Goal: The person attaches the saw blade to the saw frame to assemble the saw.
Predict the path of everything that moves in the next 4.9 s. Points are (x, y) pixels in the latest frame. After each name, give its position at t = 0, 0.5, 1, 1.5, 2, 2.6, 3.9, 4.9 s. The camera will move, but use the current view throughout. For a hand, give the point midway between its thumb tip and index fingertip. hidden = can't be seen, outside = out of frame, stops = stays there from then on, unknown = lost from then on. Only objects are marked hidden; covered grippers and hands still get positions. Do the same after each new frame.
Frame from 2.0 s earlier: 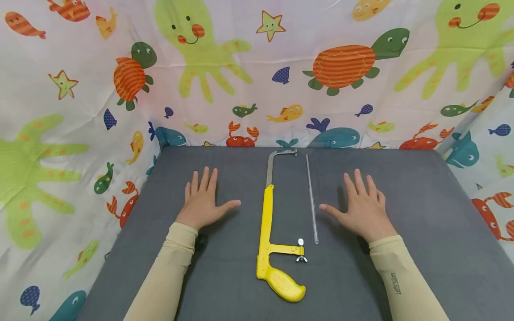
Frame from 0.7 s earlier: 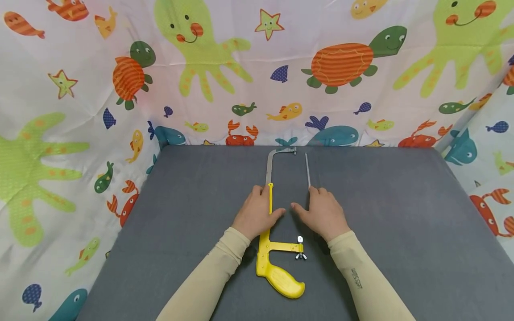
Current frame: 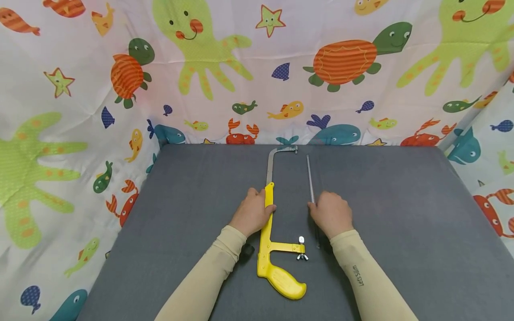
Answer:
thin metal saw blade: (312, 194) (310, 194) (308, 194) (306, 197) (299, 194) stops
right hand: (316, 207) (319, 210) (317, 211) (310, 203) (304, 199) (303, 199) (302, 199) (302, 203)

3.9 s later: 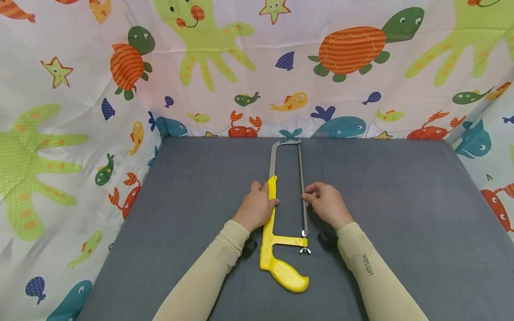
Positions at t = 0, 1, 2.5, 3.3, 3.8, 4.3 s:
right hand: (305, 193) (305, 197) (307, 249) (310, 249) (308, 253) (307, 249)

